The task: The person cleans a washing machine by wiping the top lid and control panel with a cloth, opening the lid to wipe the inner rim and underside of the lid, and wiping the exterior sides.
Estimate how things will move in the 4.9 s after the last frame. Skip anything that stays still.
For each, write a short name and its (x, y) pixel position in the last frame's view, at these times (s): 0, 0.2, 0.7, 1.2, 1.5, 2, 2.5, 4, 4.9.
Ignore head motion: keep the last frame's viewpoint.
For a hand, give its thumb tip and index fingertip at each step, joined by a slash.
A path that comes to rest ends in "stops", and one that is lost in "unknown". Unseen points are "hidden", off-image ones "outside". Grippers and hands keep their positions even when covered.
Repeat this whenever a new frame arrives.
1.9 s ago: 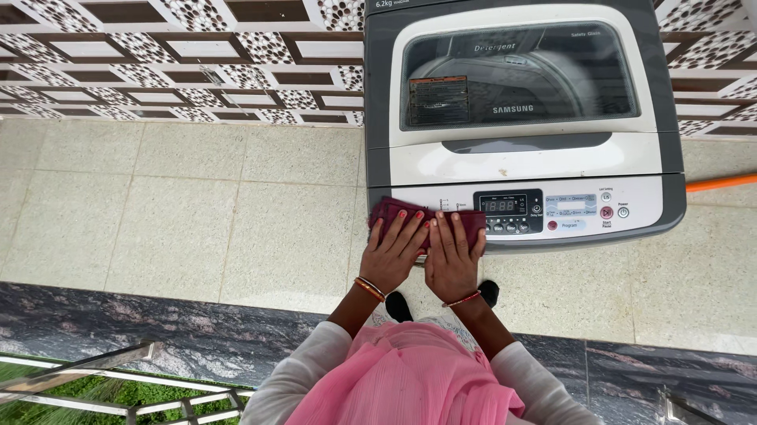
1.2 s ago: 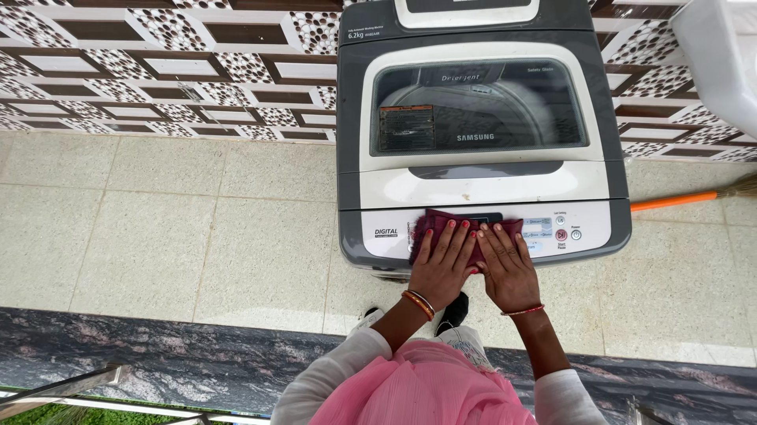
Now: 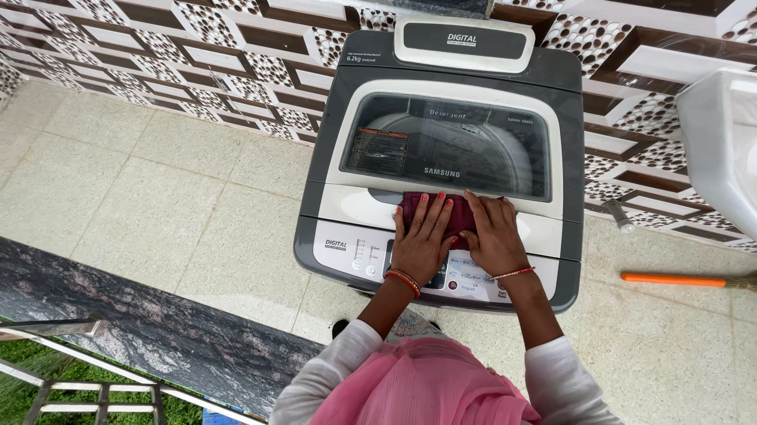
maroon cloth: (454, 220) (453, 220) (453, 221) (454, 222) (454, 223) (481, 135) (520, 9) outside outside
washing machine lid: (447, 156) (447, 156) (447, 156) (446, 154) (447, 153) (473, 116) (499, 30) (485, 2) (485, 2)
left hand: (454, 238)/(449, 203) (453, 239)/(449, 205) (453, 240)/(448, 206) (456, 247)/(450, 212) (458, 251)/(453, 216) (462, 151)/(489, 130) (489, 42)/(518, 1) (394, 2)/outside (430, 22)/outside
right hand: (462, 233)/(468, 192) (463, 233)/(466, 197) (462, 237)/(466, 198) (467, 232)/(457, 195) (472, 230)/(454, 197) (516, 146)/(491, 101) (520, 45)/outside outside outside

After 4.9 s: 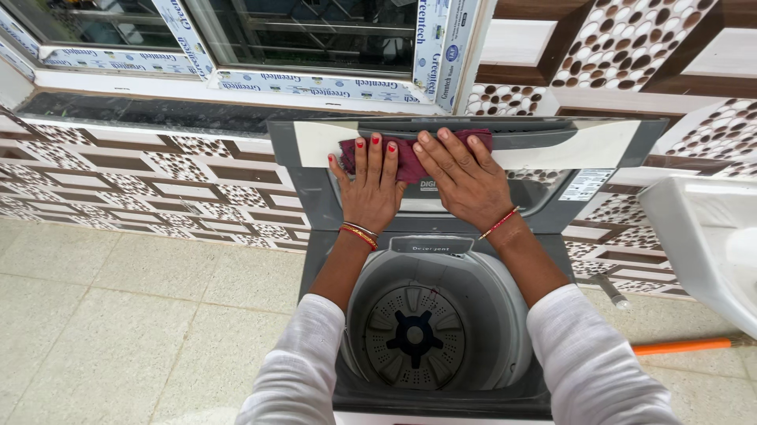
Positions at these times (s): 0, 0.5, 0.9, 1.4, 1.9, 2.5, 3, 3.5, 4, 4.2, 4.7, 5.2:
maroon cloth: (414, 155) (565, 147) (590, 175) (548, 196) (542, 197) (530, 199) (544, 201) (548, 200) (475, 185) (438, 182) (351, 187) (334, 189)
left hand: (405, 179)/(393, 143) (534, 177)/(557, 138) (564, 190)/(591, 165) (536, 219)/(550, 191) (528, 238)/(531, 199) (481, 217)/(518, 198) (509, 229)/(527, 202) (527, 235)/(533, 200) (433, 193)/(463, 172) (399, 191)/(428, 170) (320, 201)/(334, 171) (321, 226)/(320, 189)
right hand: (435, 166)/(416, 143) (581, 165)/(586, 124) (616, 187)/(620, 151) (593, 204)/(591, 198) (589, 233)/(586, 209) (577, 208)/(583, 203) (574, 219)/(580, 198) (557, 224)/(579, 187) (491, 193)/(502, 161) (454, 190)/(461, 158) (362, 201)/(356, 168) (354, 204)/(330, 182)

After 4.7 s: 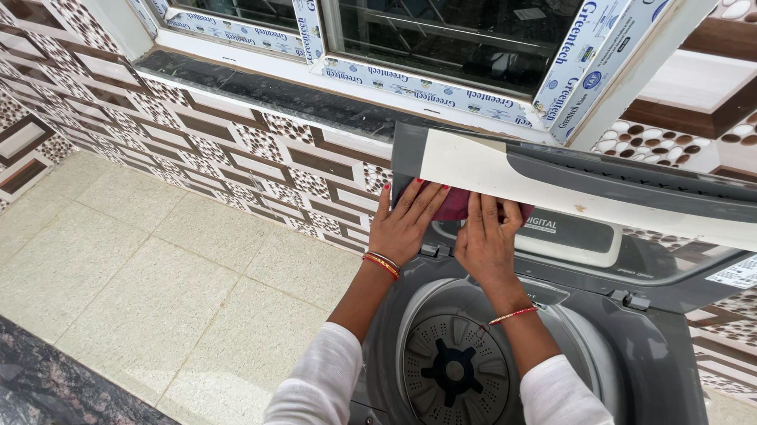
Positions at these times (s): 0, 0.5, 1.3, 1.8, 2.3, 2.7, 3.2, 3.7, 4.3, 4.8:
maroon cloth: (461, 205) (438, 203) (562, 233) (690, 263) (602, 244) (464, 214) (427, 214) (555, 249) (540, 247) (474, 229)
left hand: (420, 212)/(447, 185) (410, 236)/(421, 199) (525, 255)/(537, 220) (638, 264)/(682, 245) (543, 245)/(584, 226) (434, 232)/(443, 199) (419, 247)/(414, 210) (526, 283)/(535, 244) (522, 276)/(522, 238) (463, 260)/(453, 222)
right hand: (470, 224)/(477, 188) (458, 224)/(441, 196) (584, 256)/(585, 225) (680, 287)/(734, 251) (603, 271)/(643, 231) (477, 244)/(485, 207) (454, 247)/(439, 212) (582, 284)/(584, 243) (538, 286)/(558, 243) (484, 272)/(485, 224)

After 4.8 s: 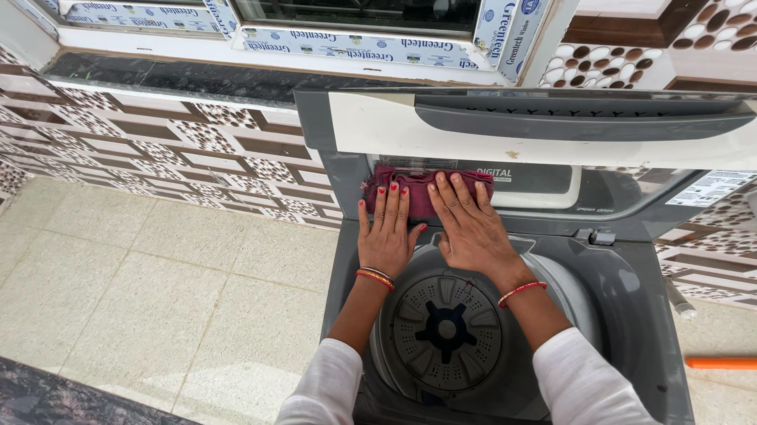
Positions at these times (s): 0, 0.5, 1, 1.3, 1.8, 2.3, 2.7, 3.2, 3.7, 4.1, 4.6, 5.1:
maroon cloth: (425, 192) (513, 207) (619, 234) (612, 243) (597, 245) (586, 244) (503, 235) (372, 231) (358, 250) (344, 300) (341, 342) (338, 340)
left hand: (423, 225)/(404, 189) (506, 244)/(488, 203) (603, 280)/(612, 234) (602, 287)/(610, 245) (549, 267)/(580, 243) (557, 254)/(570, 246) (478, 246)/(486, 239) (358, 235)/(363, 226) (348, 270)/(350, 238) (334, 320)/(337, 283) (337, 356)/(333, 316) (326, 385)/(318, 353)
right hand: (443, 234)/(432, 186) (540, 253)/(533, 201) (637, 285)/(636, 239) (628, 296)/(630, 250) (600, 277)/(606, 252) (608, 260)/(609, 249) (520, 245)/(522, 241) (386, 238)/(384, 230) (380, 281)/(357, 247) (368, 338)/(349, 299) (358, 336)/(354, 325) (378, 330)/(364, 306)

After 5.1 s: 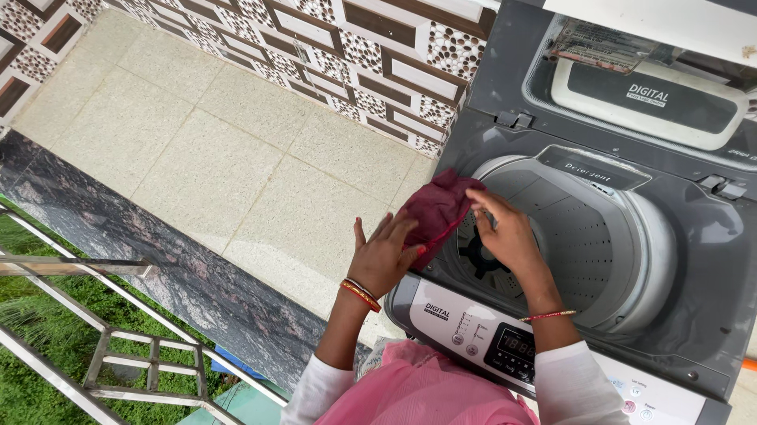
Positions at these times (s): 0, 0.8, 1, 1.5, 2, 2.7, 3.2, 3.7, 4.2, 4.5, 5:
maroon cloth: (435, 215) (435, 197) (445, 170) (447, 172) (438, 270) (644, 343) (660, 350) (678, 358) (699, 328) (696, 251) (684, 298)
left hand: (418, 250)/(412, 223) (427, 251)/(418, 210) (441, 220)/(433, 178) (437, 219)/(438, 178) (444, 302)/(441, 265) (640, 382)/(641, 343) (649, 395)/(648, 352) (679, 396)/(660, 362) (732, 371)/(669, 318) outside/(672, 250) outside/(672, 305)
right hand: (475, 215)/(468, 190) (433, 225)/(428, 188) (447, 195)/(437, 157) (446, 198)/(444, 156) (450, 291)/(449, 258) (665, 371)/(650, 342) (675, 387)/(662, 353) (687, 372)/(684, 335) (703, 328)/(682, 301) (694, 244)/(671, 228) (684, 303)/(661, 283)

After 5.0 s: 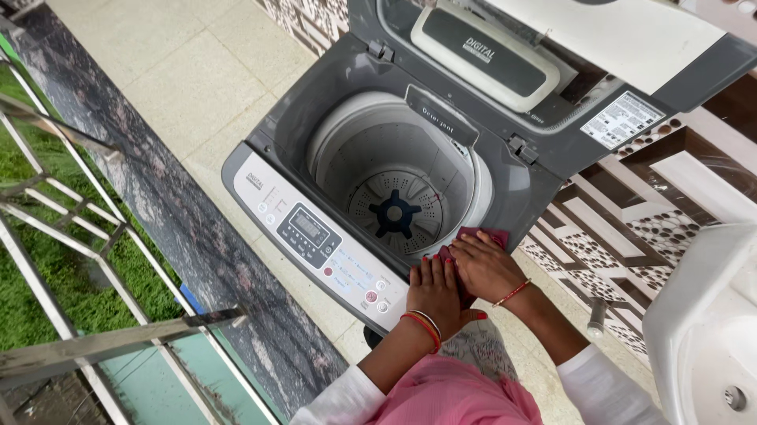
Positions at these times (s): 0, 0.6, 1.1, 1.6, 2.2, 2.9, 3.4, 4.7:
maroon cloth: (459, 262) (483, 224) (433, 270) (496, 210) (502, 216) (455, 260) (430, 271) (333, 216)
left hand: (487, 319)/(446, 264) (512, 242)/(467, 220) (460, 280)/(405, 256) (535, 221)/(481, 206) (522, 227)/(480, 216) (481, 288)/(428, 248) (432, 275)/(411, 252) (314, 215)/(333, 193)
right hand: (460, 268)/(455, 250) (480, 215)/(473, 207) (428, 259)/(415, 253) (498, 203)/(488, 196) (499, 208)/(489, 202) (459, 252)/(444, 235) (431, 265)/(422, 249) (341, 220)/(350, 207)

